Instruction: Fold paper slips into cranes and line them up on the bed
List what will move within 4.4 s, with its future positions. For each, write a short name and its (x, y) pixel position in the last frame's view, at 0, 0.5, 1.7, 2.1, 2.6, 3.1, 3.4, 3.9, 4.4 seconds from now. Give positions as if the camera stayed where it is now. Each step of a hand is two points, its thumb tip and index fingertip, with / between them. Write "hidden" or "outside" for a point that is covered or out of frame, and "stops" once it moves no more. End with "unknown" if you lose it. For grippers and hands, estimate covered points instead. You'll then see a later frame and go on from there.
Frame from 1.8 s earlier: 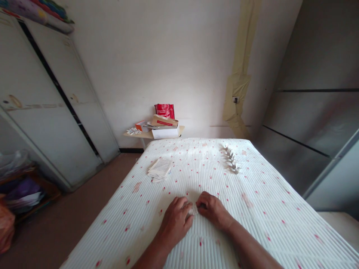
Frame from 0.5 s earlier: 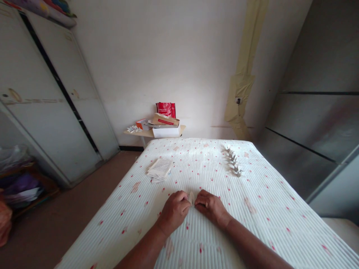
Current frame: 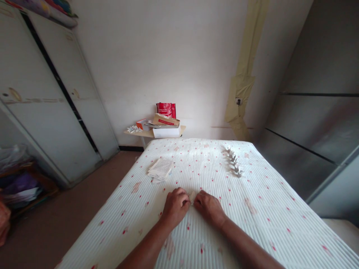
left hand: (187, 202)/(189, 205) (187, 200)/(187, 202) stops
right hand: (198, 200)/(197, 205) (198, 199)/(198, 202) (197, 200)/(197, 198) stops

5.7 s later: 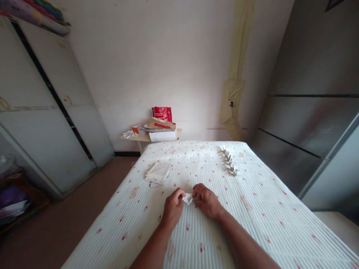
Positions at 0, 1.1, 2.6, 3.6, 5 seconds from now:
left hand: (181, 200)/(184, 199) (181, 198)/(184, 197) (186, 201)/(187, 191) stops
right hand: (200, 203)/(193, 199) (191, 203)/(188, 199) (192, 200)/(190, 187) (192, 199)/(190, 187) (191, 199)/(191, 193)

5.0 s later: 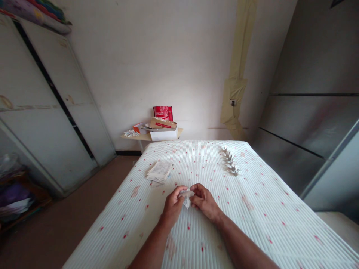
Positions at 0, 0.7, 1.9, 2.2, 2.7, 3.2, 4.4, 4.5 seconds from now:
left hand: (183, 197)/(187, 189) (184, 194)/(185, 194) (186, 194)/(186, 199) (190, 201)/(189, 198) (189, 203)/(190, 197) (189, 205)/(192, 200) (190, 205)/(185, 195) (189, 201)/(186, 196)
right hand: (192, 199)/(192, 192) (189, 198)/(191, 199) stops

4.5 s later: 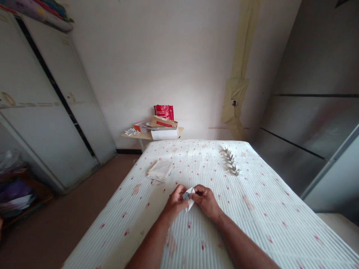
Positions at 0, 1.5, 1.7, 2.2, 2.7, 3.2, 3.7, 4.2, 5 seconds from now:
left hand: (190, 200)/(187, 194) (188, 193)/(185, 197) (189, 194)/(186, 198) (191, 196)/(188, 199) (190, 197)/(189, 199) (188, 193)/(185, 197) (188, 195)/(186, 195) (189, 198)/(185, 191) (192, 205)/(188, 184)

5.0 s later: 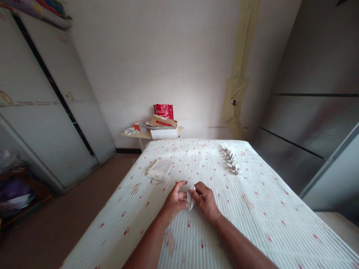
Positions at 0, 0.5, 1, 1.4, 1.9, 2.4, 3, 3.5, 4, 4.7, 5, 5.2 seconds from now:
folded white paper slip: (191, 198) (190, 195) (191, 194) (190, 193) (190, 191) (192, 195) (190, 192) (190, 190) (189, 189) (189, 193) (190, 197) (191, 198)
left hand: (192, 204)/(188, 183) (189, 192)/(189, 197) unknown
right hand: (192, 190)/(196, 197) (194, 187)/(195, 193) (195, 186)/(196, 192) (194, 187)/(194, 192) (192, 187)/(194, 188) (191, 190)/(191, 199) (190, 192)/(191, 198) (192, 189)/(197, 195) (191, 188)/(192, 197) (190, 190)/(191, 191) (191, 189)/(193, 192) (193, 189)/(195, 191)

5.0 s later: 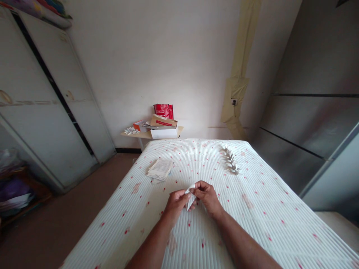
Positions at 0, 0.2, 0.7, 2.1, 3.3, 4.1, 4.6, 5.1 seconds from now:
folded white paper slip: (191, 197) (191, 198) (192, 198) (186, 190) (187, 193) stops
left hand: (192, 193)/(194, 195) (192, 194)/(195, 197) (193, 196)/(196, 199) (184, 188)/(187, 194) (184, 188)/(185, 192) (188, 192)/(189, 194) (187, 193)/(190, 190) (187, 192)/(186, 179)

